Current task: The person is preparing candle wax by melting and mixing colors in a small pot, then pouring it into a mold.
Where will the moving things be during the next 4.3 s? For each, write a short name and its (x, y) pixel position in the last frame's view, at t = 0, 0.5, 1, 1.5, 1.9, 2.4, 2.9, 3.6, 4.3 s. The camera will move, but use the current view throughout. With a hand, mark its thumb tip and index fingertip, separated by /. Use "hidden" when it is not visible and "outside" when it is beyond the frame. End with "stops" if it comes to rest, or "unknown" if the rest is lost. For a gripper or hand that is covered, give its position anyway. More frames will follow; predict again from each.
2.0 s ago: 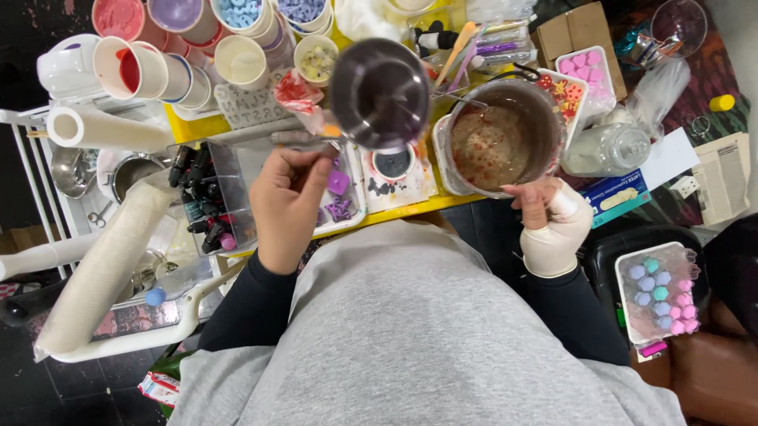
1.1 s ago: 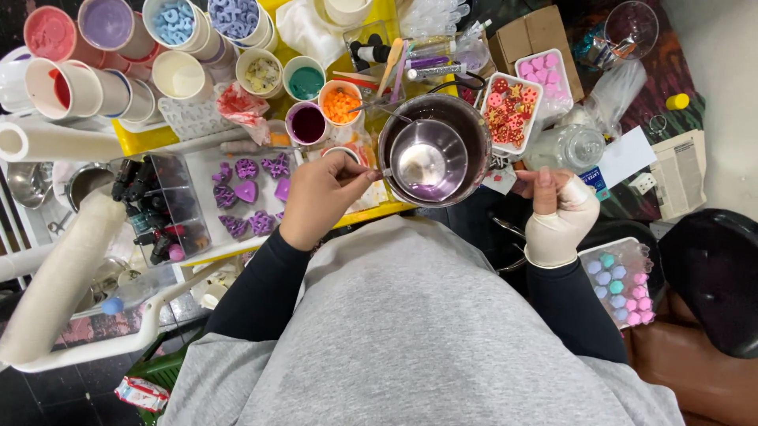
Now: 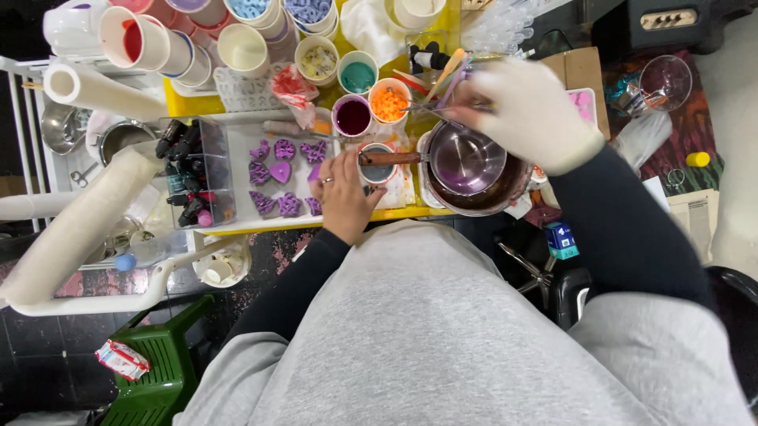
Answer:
white paper cup of dark gray wax: (377, 164) (369, 168) (318, 183) (320, 196) (398, 198) (389, 207) (388, 211) (405, 209) (402, 211)
long metal stirring rod with ball end: hidden hidden hidden (559, 105) (540, 207) (494, 233) (491, 240) (490, 217) (477, 160)
left hand: (385, 191)/(353, 149) (376, 190)/(349, 150) (343, 202)/(295, 172) (342, 211)/(293, 172) (390, 237)/(396, 160) (343, 163)/(396, 177) (357, 160)/(395, 182) (376, 163)/(411, 178) (382, 168)/(406, 178)
right hand: (448, 118)/(468, 109) (407, 96)/(409, 92) (455, 68)/(425, 42) (527, 122)/(535, 112) (550, 209)/(581, 192) (497, 240)/(522, 228) (472, 249)/(502, 239) (479, 212)/(497, 210) (460, 163)/(477, 158)

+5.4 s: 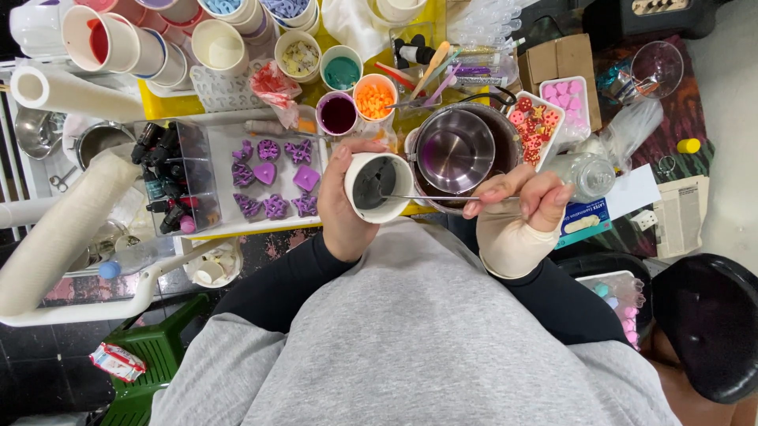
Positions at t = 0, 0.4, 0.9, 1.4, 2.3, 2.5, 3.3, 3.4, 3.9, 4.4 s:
white paper cup of dark gray wax: (379, 187) (374, 165) (390, 166) (404, 183) (419, 215) (417, 218) (401, 197) (396, 202) (405, 202) (400, 207)
long metal stirring rod with ball end: (480, 199) (459, 214) (464, 230) (509, 222) (467, 248) (466, 232) (511, 216) (514, 227) (504, 239) (510, 210)
left hand: (342, 152)/(377, 150) (330, 140)/(364, 129) (352, 141)/(376, 130) (371, 140)/(404, 150) (409, 174)/(429, 189) (405, 180)/(426, 190) (375, 163)/(403, 166) (369, 166)/(397, 167) (381, 162)/(411, 168) (370, 175)/(397, 170)
right hand: (573, 192)/(522, 211) (548, 236)/(497, 244) (549, 301)/(488, 268) (638, 280)/(570, 245) (485, 334)/(474, 272) (461, 289)/(468, 246) (579, 260)/(538, 234) (584, 269)/(525, 236) (583, 317)/(526, 259) (591, 249)/(530, 220)

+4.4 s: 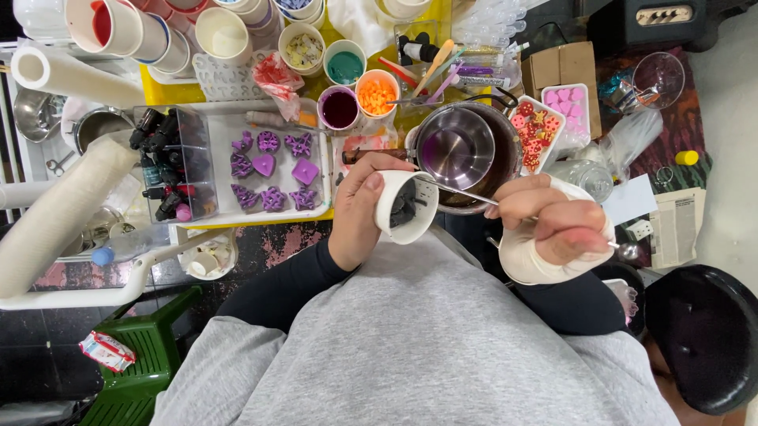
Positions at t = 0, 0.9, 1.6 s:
left hand: (377, 173)/(404, 169) (363, 195)/(384, 169) (383, 160)/(412, 163)
right hand: (600, 253)/(538, 223) (611, 231)/(544, 217) (578, 238)/(528, 213)

